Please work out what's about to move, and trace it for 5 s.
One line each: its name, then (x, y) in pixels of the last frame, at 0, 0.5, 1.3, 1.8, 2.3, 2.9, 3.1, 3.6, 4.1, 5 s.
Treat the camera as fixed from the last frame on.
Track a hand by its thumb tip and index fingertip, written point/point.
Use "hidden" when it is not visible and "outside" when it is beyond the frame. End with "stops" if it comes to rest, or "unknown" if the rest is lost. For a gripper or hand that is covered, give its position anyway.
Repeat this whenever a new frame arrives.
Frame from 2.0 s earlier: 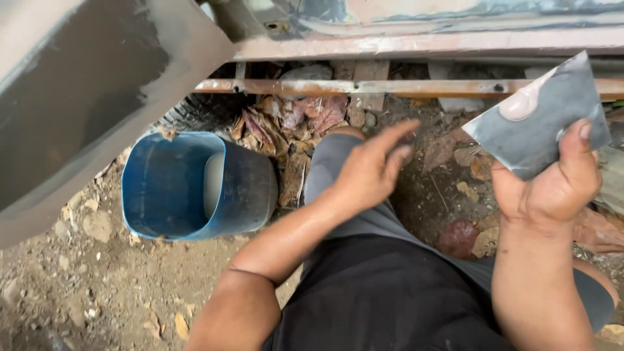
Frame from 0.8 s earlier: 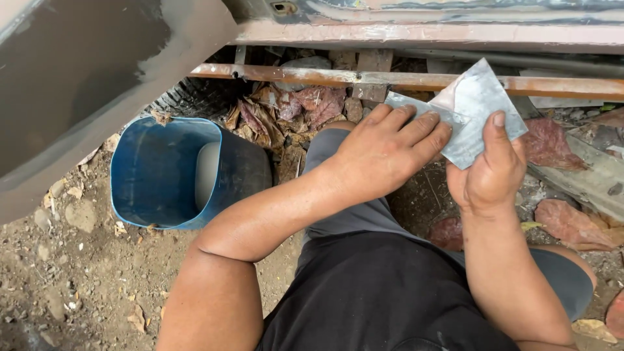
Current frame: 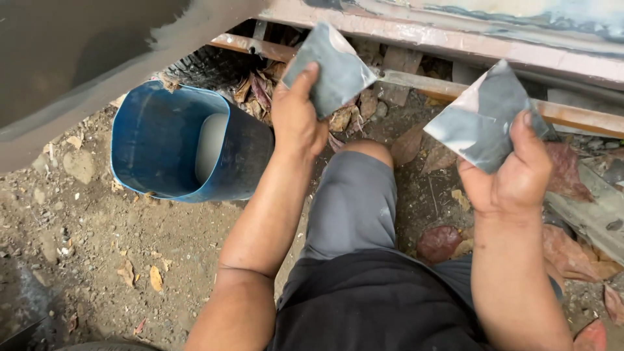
square metal putty spreader: (485, 117) (465, 108) (484, 106) (458, 116) (459, 118) (453, 120) (453, 116) (445, 104) (460, 89) (495, 120)
square metal putty spreader: (329, 70) (317, 36) outside (308, 15) (309, 8) (321, 27) (326, 19) (375, 59) (351, 53) (317, 45)
left hand: (312, 68)/(314, 53) (288, 31)/(302, 26) outside (275, 3)/outside (281, 2)/outside (297, 17)/(314, 18) (305, 2)/(323, 7) (363, 78)/(375, 33) (387, 133)/(405, 99) (343, 64)/(322, 32)
right hand: (522, 115)/(502, 83) (501, 108)/(479, 84) (513, 107)/(494, 82) (487, 114)/(464, 92) (487, 116)/(467, 92) (482, 116)/(463, 96) (482, 115)/(463, 93) (471, 101)/(451, 78) (492, 81)/(478, 54) (524, 116)/(510, 90)

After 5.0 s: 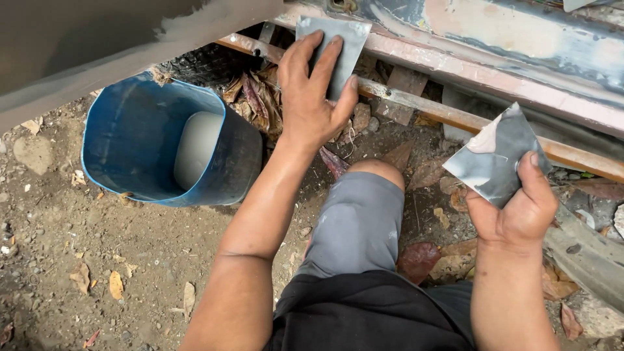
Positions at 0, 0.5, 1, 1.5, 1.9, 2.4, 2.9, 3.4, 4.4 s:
square metal putty spreader: (497, 156) (497, 158) (489, 161) (488, 159) (485, 160) (478, 162) (464, 119) (505, 97) (482, 137)
square metal putty spreader: (330, 54) (341, 62) (348, 43) (347, 49) (337, 65) (342, 45) (410, 121) (393, 124) (323, 32)
left hand: (353, 77)/(337, 41) (361, 86)/(351, 51) (368, 74)/(360, 33) (365, 78)/(359, 35) (350, 89)/(345, 50) (355, 76)/(351, 33) (415, 156)/(423, 112) (400, 152)/(403, 116) (336, 65)/(333, 17)
right hand: (527, 157)/(515, 128) (527, 161)/(517, 136) (519, 163)/(507, 135) (518, 161)/(507, 134) (515, 162)/(502, 134) (507, 163)/(494, 138) (490, 123)/(465, 100) (539, 109)/(524, 85) (513, 142)/(497, 125)

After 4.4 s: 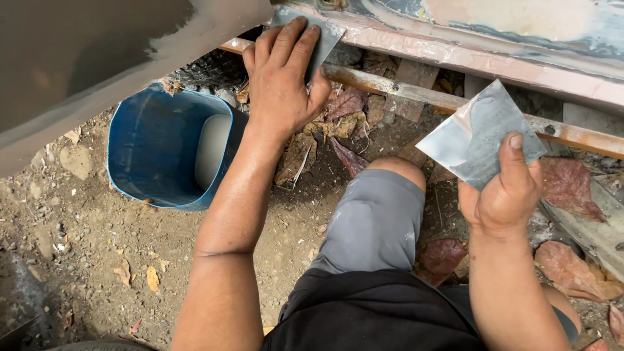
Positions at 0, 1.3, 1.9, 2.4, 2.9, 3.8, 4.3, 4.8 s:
square metal putty spreader: (482, 135) (417, 115) (458, 106) (438, 141) (398, 192) (463, 142) (478, 115) (460, 138)
square metal putty spreader: (306, 41) (371, 118) (331, 135) (372, 156) (381, 141) (343, 137) (324, 135) (382, 152)
left hand: (324, 72)/(314, 25) (355, 148)/(383, 97) (318, 133)/(322, 119) (360, 147)/(362, 141) (365, 141)/(367, 128) (390, 176)/(401, 149) (316, 135)/(311, 132) (372, 142)/(369, 140)
right hand: (515, 139)/(498, 120) (449, 114)/(439, 97) (502, 109)/(482, 85) (458, 143)/(436, 148) (401, 187)/(392, 176) (484, 149)/(482, 123) (503, 129)/(505, 101) (470, 148)/(468, 126)

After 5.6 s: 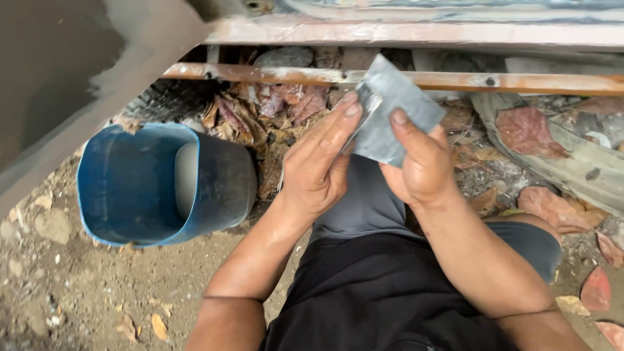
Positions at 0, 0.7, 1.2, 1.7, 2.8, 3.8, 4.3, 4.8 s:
square metal putty spreader: (395, 109) (446, 113) (443, 111) (450, 109) (450, 139) (455, 126) (464, 118) (464, 115)
square metal putty spreader: (361, 115) (342, 98) (384, 109) (395, 108) (395, 84) (404, 107) (418, 128) (424, 103)
left hand: (355, 139)/(363, 111) (326, 104)/(334, 84) (374, 107)/(379, 113) (381, 125)/(382, 117) (369, 94)/(368, 84) (371, 117)/(389, 106) (403, 166)/(399, 100) (450, 178)/(431, 92)
right hand: (394, 116)/(392, 93) (462, 123)/(465, 95) (459, 121)/(464, 94) (470, 117)/(471, 93) (466, 143)/(465, 119) (476, 138)/(471, 109) (489, 128)/(478, 101) (487, 139)/(453, 133)

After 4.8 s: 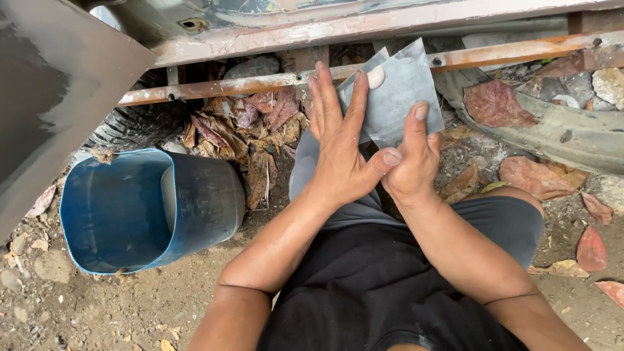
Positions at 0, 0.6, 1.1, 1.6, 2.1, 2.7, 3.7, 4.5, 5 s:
square metal putty spreader: (400, 95) (352, 101) (261, 119) (302, 135) (355, 129) (370, 128) (384, 124) (377, 131) (377, 131)
square metal putty spreader: (361, 90) (321, 88) (243, 143) (285, 157) (336, 145) (348, 141) (363, 137) (357, 144) (357, 143)
left hand: (394, 157)/(364, 78) (351, 133)/(352, 90) (172, 87)/(145, 53) (187, 76)/(139, 50) (210, 69)/(156, 45) (226, 73)/(165, 45) (318, 38)/(237, 30) (212, 48)/(150, 42) (228, 46)/(162, 35)
right hand: (423, 115)/(395, 113) (385, 101)/(351, 88) (295, 99)/(263, 90) (333, 115)/(305, 110) (386, 111)/(359, 105) (403, 111)/(376, 105) (418, 109)/(394, 106) (409, 115)/(386, 112) (410, 114)/(387, 111)

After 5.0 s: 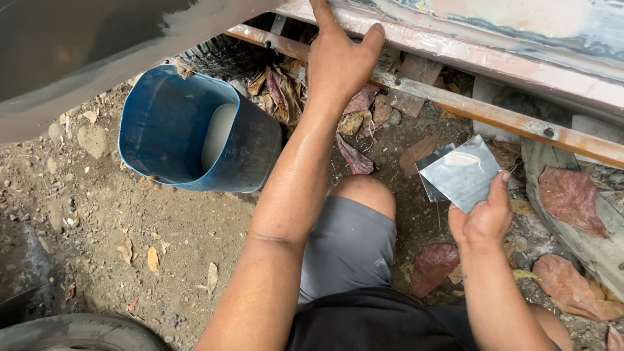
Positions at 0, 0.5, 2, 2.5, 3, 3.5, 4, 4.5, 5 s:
square metal putty spreader: (462, 174) (462, 173) (461, 178) (508, 154) (484, 158) (460, 194) (522, 219) (534, 225) (493, 224)
square metal putty spreader: (435, 175) (434, 175) (434, 180) (471, 146) (442, 163) (424, 222) (476, 239) (485, 241) (464, 247)
left hand: (372, 31)/outside (405, 20)/(320, 1) (458, 125)/(423, 45) (459, 210)/(474, 139) (354, 114)/(445, 101) (386, 100)/(519, 134) (449, 117)/(569, 162) (432, 121)/(565, 162) (433, 71)/(576, 181)
right hand: (509, 175)/(482, 159) (508, 174)/(481, 158) (509, 180)/(481, 161) (570, 164)/(522, 128) (550, 152)/(505, 126) (522, 172)/(486, 171) (600, 205)/(547, 183) (605, 209)/(559, 185) (565, 202)/(530, 204)

